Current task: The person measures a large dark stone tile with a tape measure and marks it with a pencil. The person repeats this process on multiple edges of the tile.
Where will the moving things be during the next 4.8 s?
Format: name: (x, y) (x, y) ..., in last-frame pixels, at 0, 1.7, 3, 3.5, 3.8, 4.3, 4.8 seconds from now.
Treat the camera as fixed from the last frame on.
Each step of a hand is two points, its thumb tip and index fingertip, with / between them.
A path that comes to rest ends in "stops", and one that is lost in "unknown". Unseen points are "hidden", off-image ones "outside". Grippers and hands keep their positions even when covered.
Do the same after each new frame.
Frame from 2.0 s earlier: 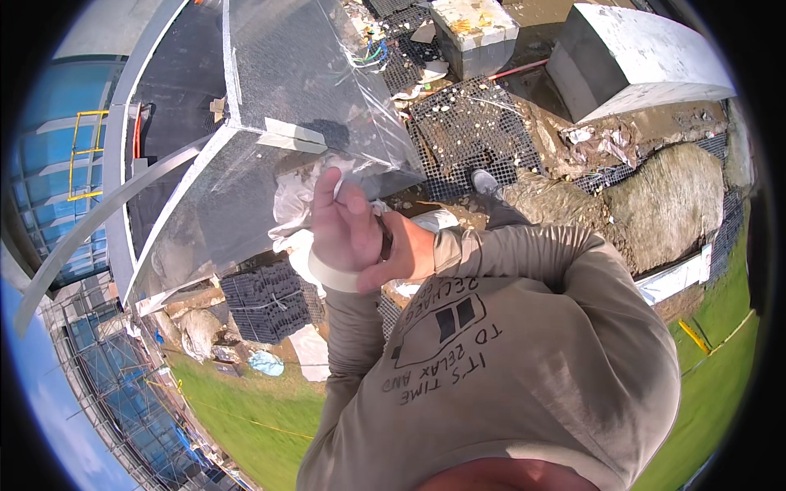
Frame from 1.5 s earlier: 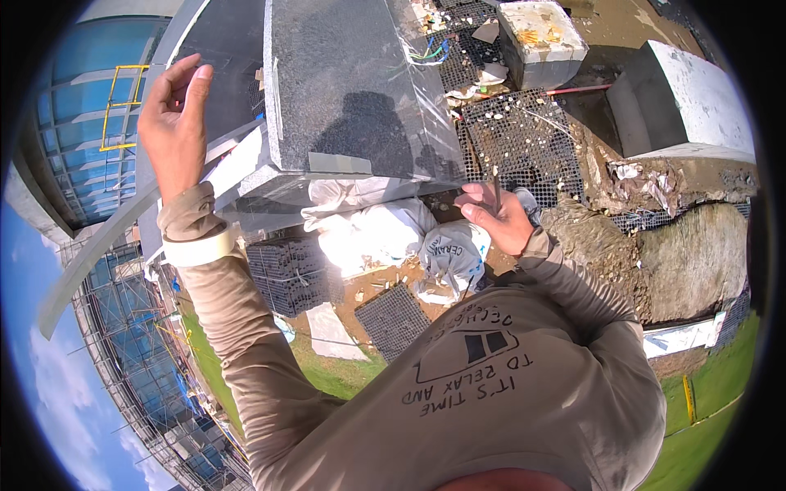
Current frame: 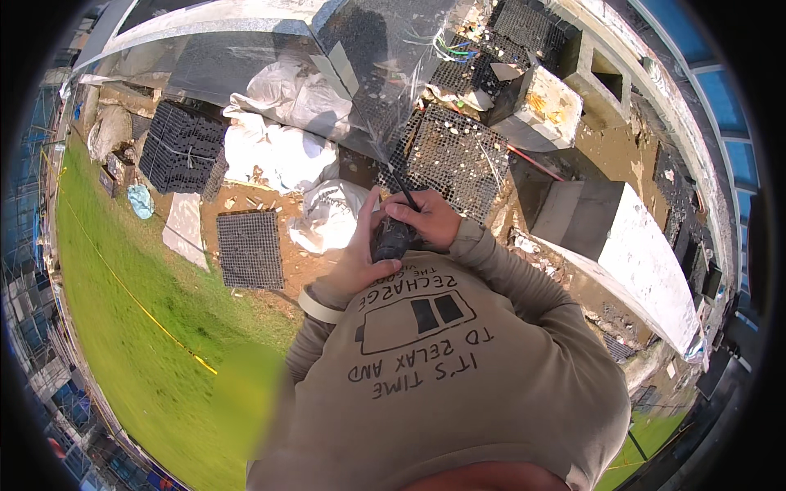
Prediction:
black tape measure with green blade: (392, 239) (291, 283) (227, 206) (94, 168) (76, 156) (81, 142) (99, 129)
black pencil: (404, 190) (447, 171) (372, 126) (376, 143) (369, 134) (368, 131) (400, 112)
roll of cream masking tape: (322, 306) (232, 346) (181, 197) hidden hidden hidden hidden
left hand: (402, 264)/(377, 190) (309, 241)/(307, 232) (282, 139)/(263, 143) (242, 12)/(224, 10) (231, 1)/(206, 2) outside outside/(185, 7)
right hand: (389, 213)/(382, 210) (435, 187)/(427, 180) (353, 127)/(349, 136) (355, 136)/(346, 142) (348, 130)/(347, 139) (347, 131)/(347, 135) (381, 120)/(373, 123)

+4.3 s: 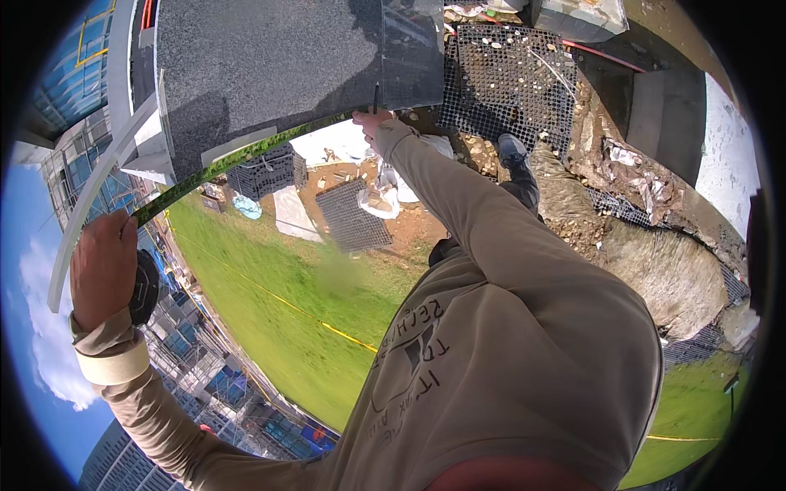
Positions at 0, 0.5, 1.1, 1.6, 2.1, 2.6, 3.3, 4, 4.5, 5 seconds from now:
black tape measure with green blade: (141, 286) (145, 276) (138, 311) (119, 314) (132, 250) (127, 226) (140, 226) (159, 224) (161, 224) (166, 223)
black pencil: (376, 101) (389, 72) (399, 97) (400, 93) (399, 85) (403, 82) (406, 79) (387, 89) (284, 105) (296, 173)
roll of cream masking tape: (113, 362) (114, 344) (115, 383) (106, 352) (100, 321) (85, 278) (93, 279) (95, 268) (99, 271) (103, 266)
left hand: (126, 220)/(121, 223) (129, 212)/(124, 222) (118, 232)/(113, 235) (105, 247)/(99, 249) (131, 185)/(123, 174) (159, 159)/(141, 171) (167, 169)/(147, 170) (169, 161)/(146, 164) stops
right hand: (352, 114)/(359, 114) (374, 91)/(369, 96) (387, 111)/(390, 110) (384, 108)/(389, 111) (384, 103)/(391, 104) (387, 98)/(389, 95) (390, 97)/(393, 95) (390, 76)/(358, 67) (287, 130)/(275, 95) (358, 229)/(259, 138)

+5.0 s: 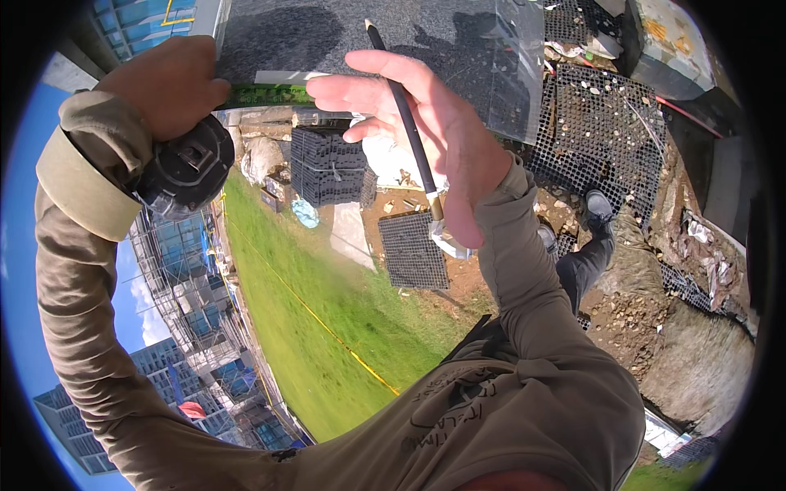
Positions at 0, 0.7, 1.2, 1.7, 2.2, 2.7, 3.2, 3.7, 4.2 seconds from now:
black tape measure with green blade: (187, 166) (185, 167) (182, 171) (182, 174) (182, 175) (181, 178) (187, 204) (305, 346) hidden
black pencil: (404, 117) (381, 69) (383, 75) (376, 76) (375, 76) (375, 75) (385, 65) stops
roll of cream masking tape: (86, 188) (83, 205) (80, 208) (79, 214) (79, 217) (79, 220) (87, 269) (266, 352) (385, 402)
left hand: (219, 77)/(191, 75) (211, 83)/(188, 79) (212, 81)/(186, 79) (209, 83)/(186, 81) (209, 82)/(185, 81) (208, 85)/(184, 84) (209, 121)/(188, 119) (315, 313)/(301, 319) (417, 392)/(409, 396)
right hand: (484, 240)/(355, 56) (342, 54)/(327, 66) (326, 63)/(323, 75) (321, 68)/(319, 76) (322, 67)/(318, 76) (322, 67)/(318, 77) (336, 55)/(328, 68) (329, 61)/(325, 69) (338, 60)/(335, 69)

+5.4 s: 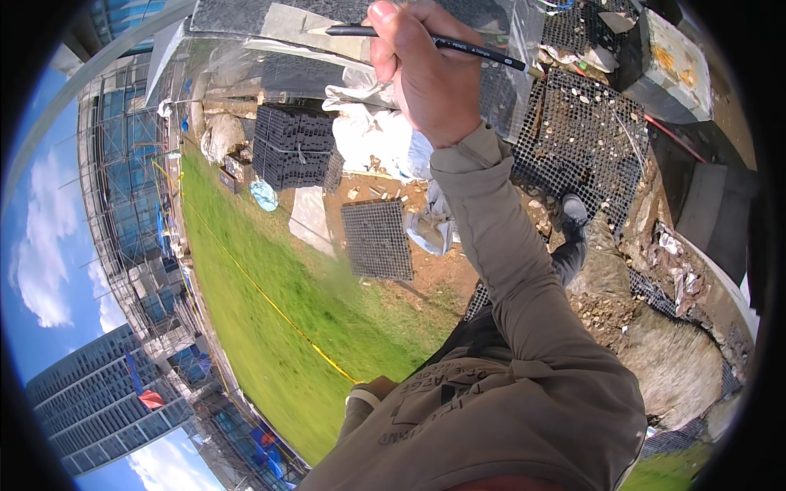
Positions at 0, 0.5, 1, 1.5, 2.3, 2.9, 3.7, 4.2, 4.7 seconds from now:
black tape measure with green blade: hidden hidden (407, 360) (372, 294) (206, 244) (175, 176) (122, 45) (122, 61) (129, 53)
black pencil: (425, 39) (421, 38) (521, 150) (641, 244) (615, 283) (515, 276) (470, 113) (472, 118) (474, 120)
roll of cream masking tape: (362, 400) (365, 399) (381, 371) (346, 308) (169, 290) (137, 203) (47, 127) (50, 160) (61, 169)
left hand: (398, 387)/(391, 392) (398, 386)/(391, 390) (411, 341)/(411, 351) (382, 282)/(376, 282) (209, 239)/(213, 237) (185, 151)/(179, 143) outside (150, 2)/outside outside
right hand: (389, 18)/(379, 42) (395, 13)/(382, 40) (530, 134)/(503, 120) (632, 226)/(629, 210) (605, 267)/(609, 263) (510, 262)/(510, 256) (466, 98)/(471, 100) (472, 103)/(476, 103) (473, 103)/(477, 104)

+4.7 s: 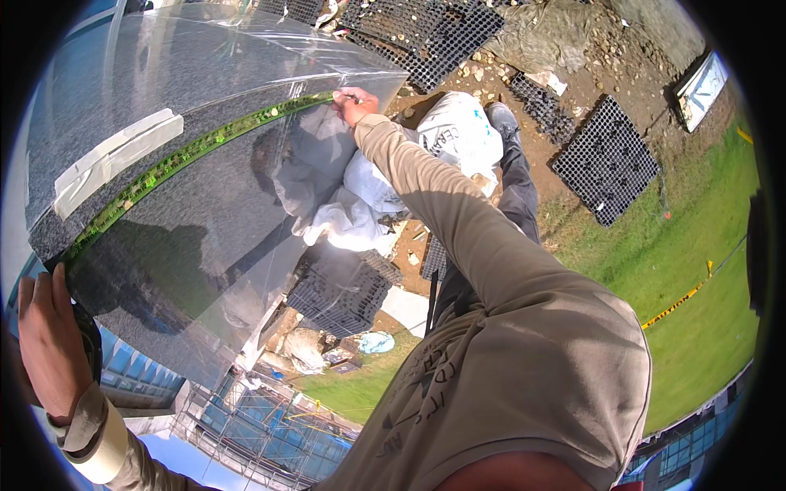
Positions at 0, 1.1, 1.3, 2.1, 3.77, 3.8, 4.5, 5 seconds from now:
black tape measure with green blade: (86, 344) (82, 330) (89, 340) (100, 344) (89, 305) (88, 303) (72, 324) (80, 302)
black pencil: (352, 98) (361, 94) (364, 94) (370, 100) (375, 92) (374, 92) (384, 94) (197, 190)
roll of cream masking tape: (101, 447) (93, 459) (98, 465) (106, 448) (88, 454) (86, 453) (67, 417) (51, 379)
left hand: (50, 281)/(46, 275) (44, 250)/(36, 268) (50, 267)/(44, 280) (64, 276)/(59, 285) (45, 245)/(30, 251) (44, 244)/(29, 249) (44, 238)/(34, 253) (51, 218)/(32, 216)
right hand: (333, 94)/(337, 90) (344, 88)/(343, 90) (341, 88)/(341, 89) (355, 88)/(353, 88) (355, 88)/(353, 86) (355, 88)/(353, 86) (373, 75)/(374, 79) (167, 194)/(134, 163)

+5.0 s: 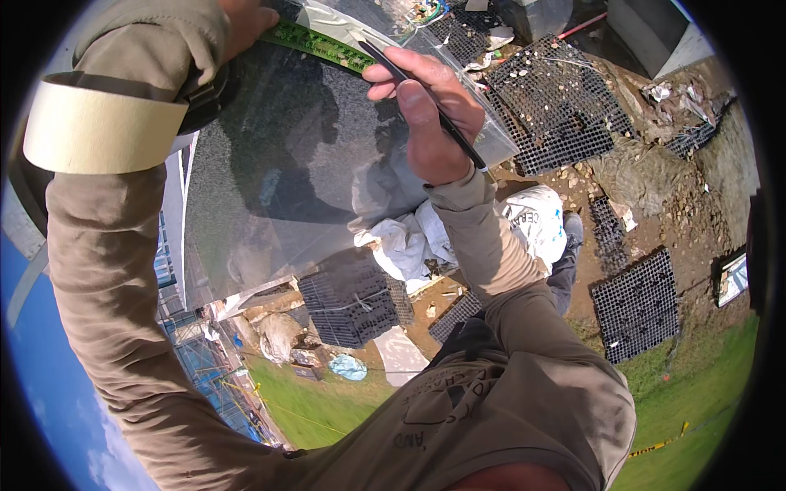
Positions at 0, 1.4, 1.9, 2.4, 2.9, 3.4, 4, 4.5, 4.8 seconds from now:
black tape measure with green blade: (206, 101) (217, 101) (217, 101) (215, 102) (212, 105) (221, 105) (328, 253) (473, 357) (473, 386)
black pencil: (426, 107) (408, 81) (407, 80) (408, 79) (414, 76) (507, 78) (638, 260) (628, 142) (577, 169)
roll of cream masking tape: (104, 126) (95, 184) (98, 184) (97, 183) (99, 185) (117, 178) (262, 316) (431, 397) (466, 408)
left hand: (262, 16)/outside (260, 17)/(234, 4) (258, 16)/(233, 5) (256, 16)/(229, 5) (264, 15)/(238, 2) (260, 12)/(232, 3) (354, 230)/(336, 232) (484, 366)/(486, 376) (483, 361)/(488, 370)
right hand: (407, 90)/(389, 51) (388, 61)/(368, 42) (386, 61)/(366, 43) (384, 61)/(366, 45) (390, 58)/(372, 41) (508, 63)/(486, 42) (635, 249)/(628, 252) (612, 134)/(610, 139) (564, 168)/(569, 172)

